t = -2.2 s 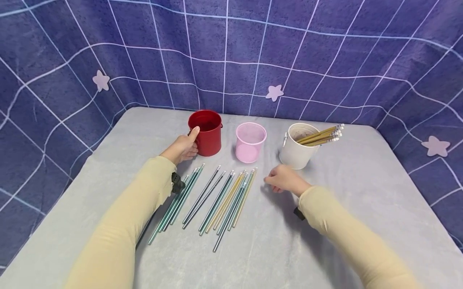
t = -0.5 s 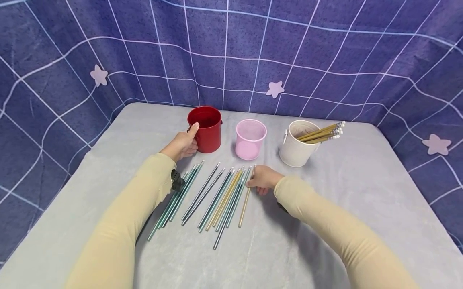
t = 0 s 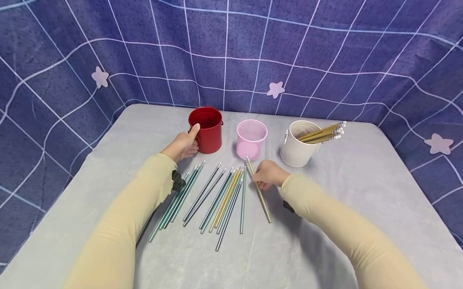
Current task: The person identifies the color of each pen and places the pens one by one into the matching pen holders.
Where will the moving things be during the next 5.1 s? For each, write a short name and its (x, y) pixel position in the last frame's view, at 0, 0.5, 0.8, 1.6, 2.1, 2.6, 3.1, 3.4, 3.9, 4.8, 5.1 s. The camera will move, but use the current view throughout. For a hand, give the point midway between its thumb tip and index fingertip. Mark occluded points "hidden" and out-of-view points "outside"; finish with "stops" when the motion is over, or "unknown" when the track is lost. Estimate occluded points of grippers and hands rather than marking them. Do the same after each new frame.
gold pencil: (258, 189) (262, 176) (263, 172) (268, 108) (263, 120) (259, 131) (256, 138) (256, 140) (256, 139) (326, 113) (322, 126)
right hand: (251, 181) (252, 168) (255, 164) (263, 109) (260, 119) (256, 131) (254, 138) (255, 138) (255, 139) (329, 108) (325, 119)

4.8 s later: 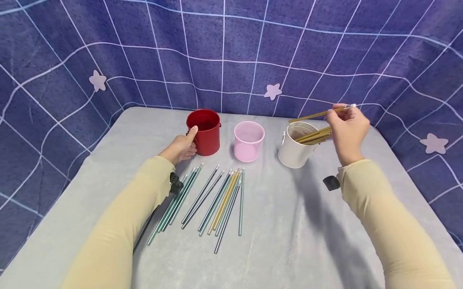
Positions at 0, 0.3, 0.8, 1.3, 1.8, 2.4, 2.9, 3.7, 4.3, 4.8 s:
gold pencil: (322, 114) (318, 127) (305, 137) (309, 140) hidden hidden hidden hidden hidden hidden
gold pencil: (226, 201) (226, 201) (226, 201) (226, 201) (226, 201) (226, 201) (223, 200) (224, 200) (232, 187) (253, 170)
right hand: (325, 110) (321, 120) (303, 138) (305, 144) (266, 167) (231, 182) (229, 184) (228, 184) (232, 173) (255, 163)

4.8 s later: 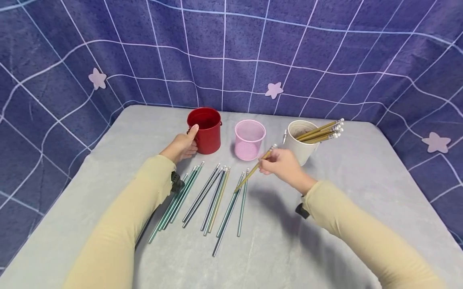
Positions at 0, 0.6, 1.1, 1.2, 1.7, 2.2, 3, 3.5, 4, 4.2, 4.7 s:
gold pencil: (255, 169) (297, 157) (342, 122) (345, 115) (324, 118) (313, 131) (308, 135) (310, 140) stops
right hand: (256, 163) (298, 156) (344, 120) (344, 114) (325, 115) (310, 131) (303, 138) (309, 147) (284, 177) (260, 187) (225, 198)

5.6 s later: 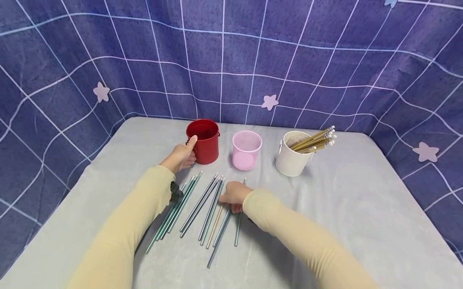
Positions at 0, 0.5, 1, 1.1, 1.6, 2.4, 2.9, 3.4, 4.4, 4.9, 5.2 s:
gold pencil: (216, 218) (237, 183) (286, 129) (298, 124) (323, 130) (311, 141) (309, 146) (309, 149) hidden hidden hidden
left hand: (190, 146) (191, 146) (190, 146) (190, 146) (190, 146) (191, 146) (190, 146) (190, 146) (189, 146) (173, 163) (163, 180)
right hand: (221, 202) (235, 177) (283, 128) (295, 123) (321, 127) (307, 142) (304, 149) (304, 150) (302, 158) stops

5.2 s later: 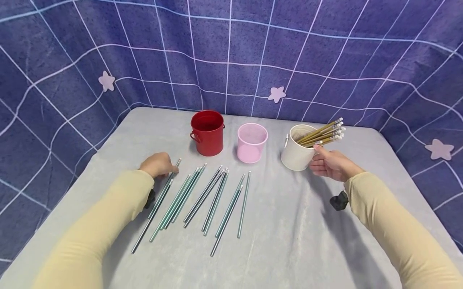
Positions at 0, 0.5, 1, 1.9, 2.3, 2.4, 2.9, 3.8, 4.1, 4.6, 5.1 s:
green pencil: (164, 189) (169, 186) (177, 161) (220, 121) (234, 120) (236, 123) (242, 136) (245, 139) stops
left hand: (167, 172) (170, 172) (175, 151) (208, 116) (225, 119) (228, 122) (232, 133) (233, 144) (214, 160) (185, 176) (176, 183)

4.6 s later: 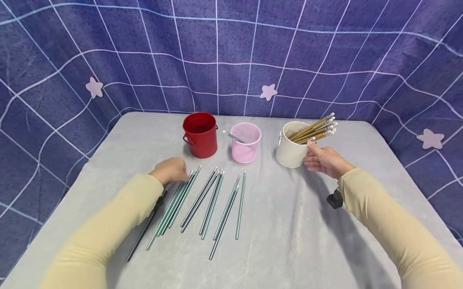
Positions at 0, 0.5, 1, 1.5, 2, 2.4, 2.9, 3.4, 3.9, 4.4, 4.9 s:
green pencil: (166, 215) (166, 215) (168, 215) (178, 190) (179, 168) (193, 142) (194, 120) (222, 121) (238, 133) (239, 138) (234, 129)
left hand: (179, 179) (170, 187) (177, 190) (185, 168) (184, 151) (185, 136) (179, 117) (209, 115) (231, 126) (233, 133) (226, 134)

